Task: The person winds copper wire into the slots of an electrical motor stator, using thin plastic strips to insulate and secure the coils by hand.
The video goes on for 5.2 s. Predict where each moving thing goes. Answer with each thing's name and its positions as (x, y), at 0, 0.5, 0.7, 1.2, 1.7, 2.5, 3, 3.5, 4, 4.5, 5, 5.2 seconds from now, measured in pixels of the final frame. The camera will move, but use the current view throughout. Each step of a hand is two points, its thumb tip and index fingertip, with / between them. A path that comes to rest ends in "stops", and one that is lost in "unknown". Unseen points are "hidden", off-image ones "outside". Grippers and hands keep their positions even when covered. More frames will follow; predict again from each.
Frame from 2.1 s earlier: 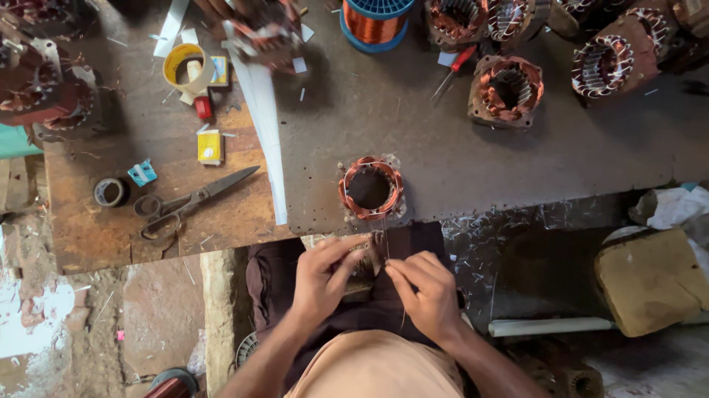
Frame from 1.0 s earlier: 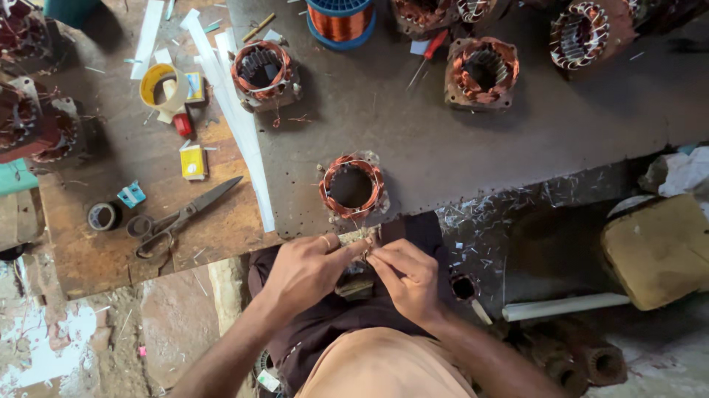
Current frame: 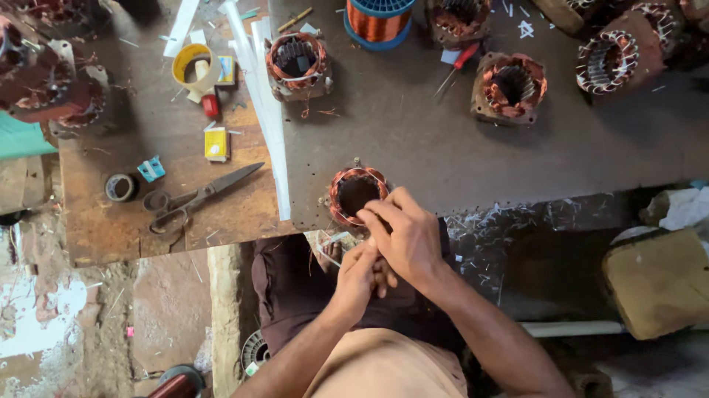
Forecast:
copper-wound motor stator with white ties: (359, 197) (359, 197) (359, 197) (359, 197) (359, 197) (359, 197) (359, 197) (346, 193) (343, 196) (351, 191) stops
thin copper lead wire: (378, 252) (376, 256) (375, 256) (373, 257) (379, 262) (365, 243) (378, 240) (368, 243) stops
left hand: (372, 239)/(394, 249) (352, 254)/(367, 268) (371, 272)/(377, 275) (363, 257)/(373, 265) (365, 252)/(373, 240) (360, 250)/(367, 237) (350, 254)/(373, 244) (356, 272)/(330, 236) (372, 281)/(335, 238) (372, 260)/(381, 268) (367, 265)/(377, 276) (376, 278)/(379, 273)
right hand: (366, 217)/(374, 201) (399, 258)/(387, 256) (363, 259)/(359, 247) (383, 266)/(382, 257) (383, 285)/(385, 278) (368, 250)/(362, 247) (395, 242)/(387, 239) (384, 231)/(384, 206) (394, 203)/(390, 173) (342, 214)/(344, 204) (393, 251)/(384, 246) (372, 262)/(368, 252)

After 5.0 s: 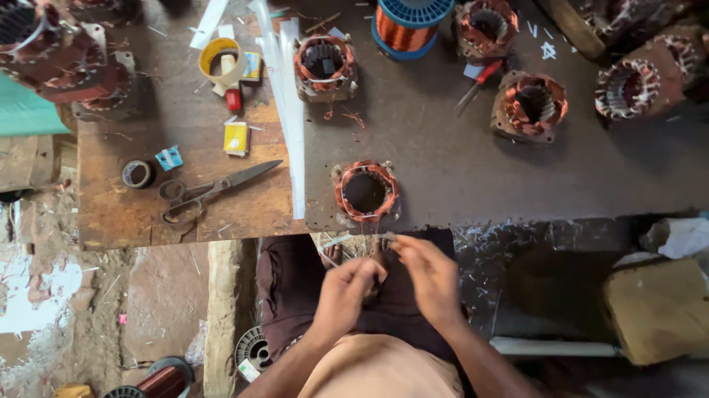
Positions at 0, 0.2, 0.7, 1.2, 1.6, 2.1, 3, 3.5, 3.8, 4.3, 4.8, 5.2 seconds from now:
thin copper lead wire: (372, 241) (378, 241) (394, 242) (381, 238) (378, 249) (379, 244) (381, 238) (388, 275) (374, 246) (396, 270) (390, 247) (402, 243)
left hand: (374, 266)/(383, 278) (382, 280)/(384, 275) (373, 250)/(379, 241) (372, 250)/(379, 237) (349, 266)/(378, 244) (346, 239)/(351, 233) (366, 242)/(378, 239) (377, 265)/(386, 273) (389, 266)/(397, 272) (380, 239)/(399, 241) (384, 266)/(385, 251) (379, 248)/(386, 241)
right hand: (403, 253)/(394, 248) (381, 263)/(378, 253) (423, 239)/(423, 235) (393, 237)/(387, 235) (382, 263)/(381, 256) (408, 223)/(406, 205) (398, 242)/(401, 218) (399, 284)/(397, 281) (380, 229)/(392, 204) (407, 281)/(405, 270) (397, 256)/(398, 249) (425, 247)/(424, 241)

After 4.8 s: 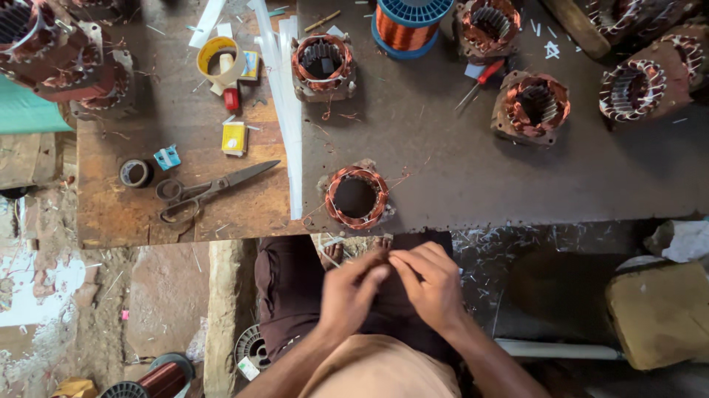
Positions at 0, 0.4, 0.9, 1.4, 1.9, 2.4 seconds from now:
thin copper lead wire: (387, 252) (398, 248) (391, 249) (386, 250) (393, 242) (362, 256)
left hand: (381, 271)/(382, 255) (375, 253)/(382, 246) (375, 260)/(382, 246) (374, 265)/(385, 247) (374, 261)/(384, 246) (342, 264)/(347, 264)
right hand: (394, 261)/(394, 254) (422, 252)/(421, 246) (406, 253)/(402, 246) (394, 263)/(390, 257) (411, 246)/(401, 248) (386, 248)/(375, 258)

